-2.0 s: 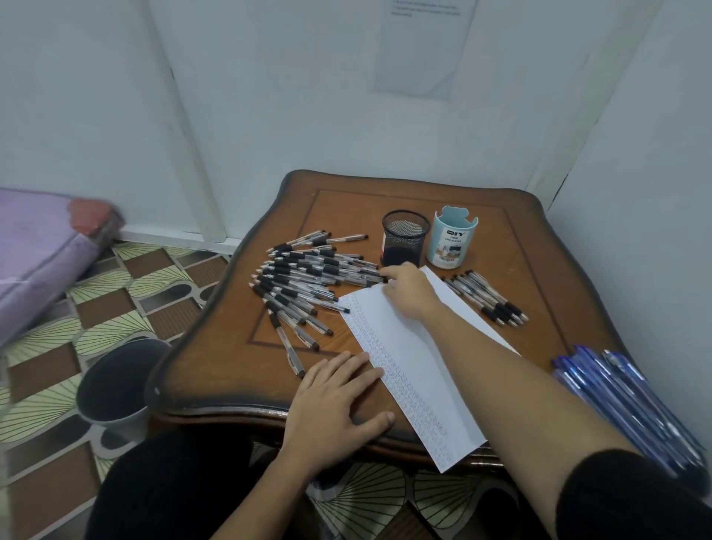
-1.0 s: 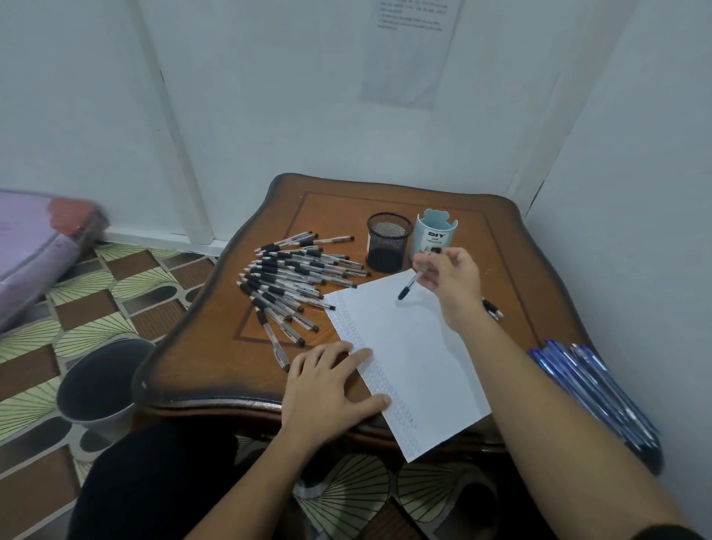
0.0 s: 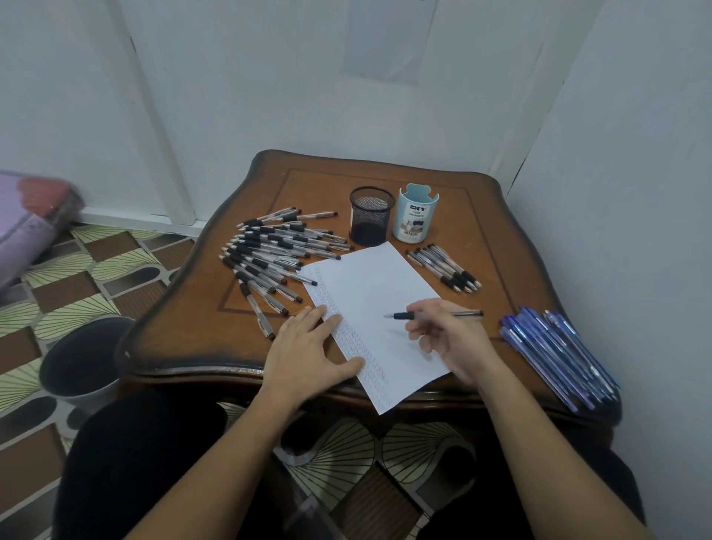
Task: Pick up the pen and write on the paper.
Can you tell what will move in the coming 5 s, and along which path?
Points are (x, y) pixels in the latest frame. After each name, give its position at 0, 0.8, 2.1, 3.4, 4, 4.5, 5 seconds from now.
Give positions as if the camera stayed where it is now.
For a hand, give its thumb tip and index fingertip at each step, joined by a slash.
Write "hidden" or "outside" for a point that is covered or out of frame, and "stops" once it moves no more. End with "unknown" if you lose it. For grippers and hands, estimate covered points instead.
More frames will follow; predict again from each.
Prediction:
white sheet of paper: (386, 320) (386, 320) (386, 320) (386, 320) (386, 320) (381, 328) (375, 329)
clear pen with black grip: (434, 315) (431, 361) (433, 362) (439, 356) (442, 334) (453, 323) (452, 308)
left hand: (363, 358)/(339, 310) (360, 363)/(340, 311) (359, 363)/(339, 311) (359, 364)/(339, 311) (358, 367)/(336, 317) (355, 357)/(336, 317) (351, 360)/(325, 327)
right hand: (421, 302)/(408, 314) (396, 380)/(395, 382) (398, 380)/(396, 384) (400, 368)/(401, 375) (416, 349)/(448, 296) (432, 335)/(443, 295) (438, 323)/(443, 291)

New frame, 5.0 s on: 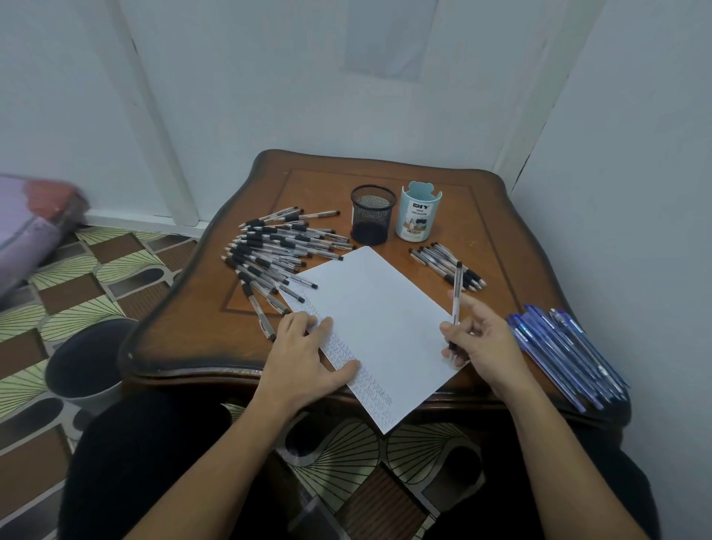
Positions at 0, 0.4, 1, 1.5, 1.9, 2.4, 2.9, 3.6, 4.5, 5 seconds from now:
white sheet of paper: (378, 330) (376, 325) (368, 315) stops
clear pen with black grip: (456, 308) (454, 284) (452, 262) hidden hidden hidden hidden hidden hidden hidden
clear pen with black grip: hidden hidden hidden hidden (330, 261) (422, 280) (408, 305) (417, 347) stops
left hand: (354, 362)/(327, 328) (354, 354)/(325, 313) (351, 345)/(321, 304) (348, 341)/(320, 298) (346, 340)/(319, 297) (343, 335)/(321, 293) (349, 343)/(324, 296) stops
right hand: (442, 324)/(447, 291) (442, 298)/(453, 274) (456, 268)/(455, 257) (341, 272)/(339, 268) (328, 261)/(330, 261) (416, 223)/(414, 229) (428, 285)/(396, 304) (384, 368)/(379, 368) stops

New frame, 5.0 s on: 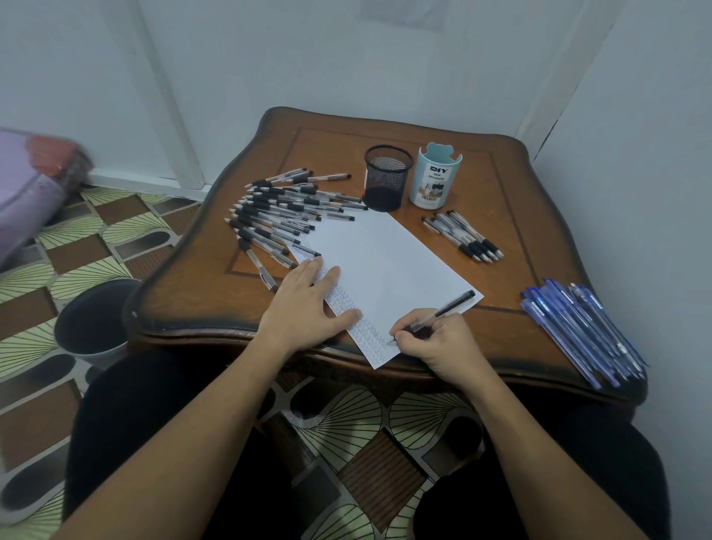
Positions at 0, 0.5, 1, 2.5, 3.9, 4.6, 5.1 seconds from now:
clear pen with black grip: (433, 317) (435, 314) (442, 291) hidden hidden hidden hidden
clear pen with black grip: (298, 246) (298, 246) (298, 246) (298, 246) (432, 295) (435, 321) (435, 319)
left hand: (358, 308)/(337, 264) (358, 309)/(337, 264) (358, 308)/(338, 264) (355, 309)/(320, 263) (351, 305)/(330, 276) stops
right hand: (395, 336)/(391, 338) (398, 336)/(393, 338) (413, 299)/(423, 273) (355, 239)/(353, 241) (419, 286)/(415, 299) (398, 344)/(393, 342) (400, 344)/(393, 344)

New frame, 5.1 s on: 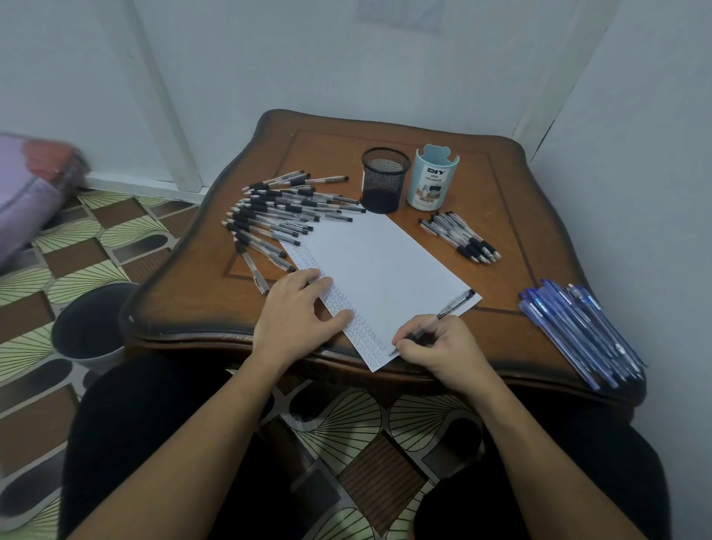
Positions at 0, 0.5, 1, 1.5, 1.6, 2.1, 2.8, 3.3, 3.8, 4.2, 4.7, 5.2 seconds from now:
clear pen with black grip: (433, 322) (433, 323) (432, 324) (432, 324) (433, 323) (446, 310) (437, 297) (434, 284) (473, 211) (467, 223) hidden hidden
clear pen with black grip: hidden hidden hidden hidden hidden (327, 215) (327, 215) (327, 215) (327, 215) (327, 215) (331, 215) (346, 219)
left hand: (350, 308)/(329, 278) (349, 308)/(328, 278) (350, 307)/(329, 278) (350, 307)/(329, 278) (350, 307)/(329, 278) (350, 307)/(329, 278) (350, 307)/(329, 278) (349, 307)/(330, 279) (349, 309)/(330, 276) (344, 300)/(331, 276) (348, 311)/(332, 290) (349, 313)/(347, 304)
right hand: (398, 346)/(391, 346) (398, 344)/(391, 344) (397, 346)/(391, 347) (398, 346)/(392, 346) (399, 347)/(392, 346) (406, 324)/(402, 330) (425, 291)/(427, 264) (432, 284)/(425, 267) (474, 219)/(477, 211) (466, 218)/(464, 211) (347, 222)/(339, 213) (363, 220)/(359, 223)

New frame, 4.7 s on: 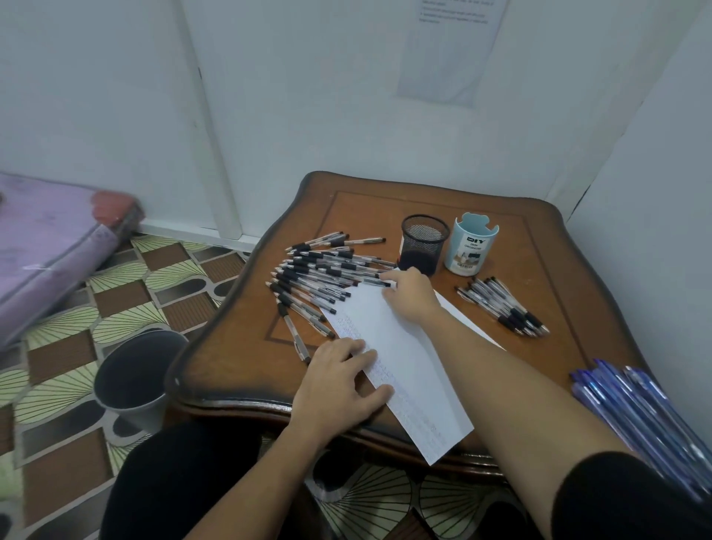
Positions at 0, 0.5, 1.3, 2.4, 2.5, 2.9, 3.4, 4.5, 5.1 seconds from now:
white sheet of paper: (412, 356) (426, 370) (485, 436) (493, 436) stops
clear pen with black grip: (372, 281) (387, 287) (477, 328) (432, 316) stops
left hand: (389, 386)/(372, 359) (391, 389)/(387, 377) (396, 384)/(381, 347) stops
right hand: (387, 286)/(378, 277) (403, 287)/(399, 289) (498, 298)/(490, 301) (411, 308)/(402, 308) (406, 320)/(399, 317) (407, 320)/(401, 329) stops

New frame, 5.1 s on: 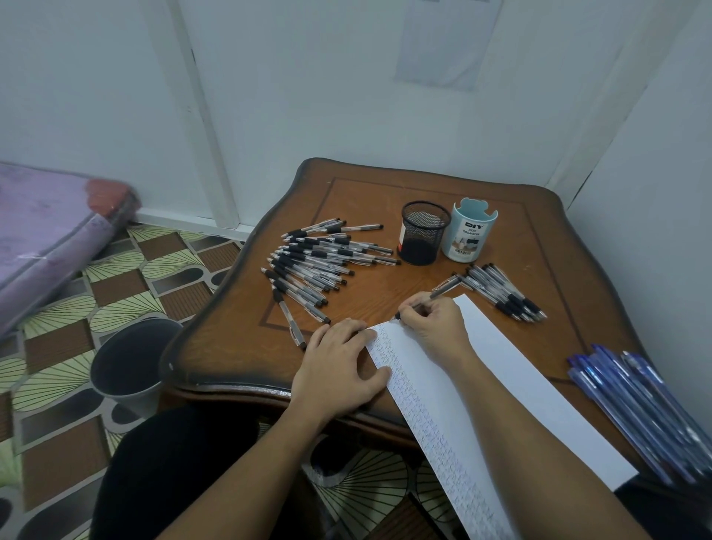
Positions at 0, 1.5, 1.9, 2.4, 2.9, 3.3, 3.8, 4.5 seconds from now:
clear pen with black grip: (427, 298) (443, 286) (443, 278) (472, 260) (508, 278) hidden hidden hidden
clear pen with black grip: (376, 259) (376, 259) (376, 259) (376, 259) (376, 259) (375, 258) (420, 244) (448, 279)
right hand: (403, 307)/(397, 315) (427, 285)/(425, 278) (432, 287)/(452, 254) (480, 276)/(477, 250) (501, 278)/(502, 265) (396, 266)/(388, 246) (431, 230)/(433, 229) (470, 248)/(428, 272)

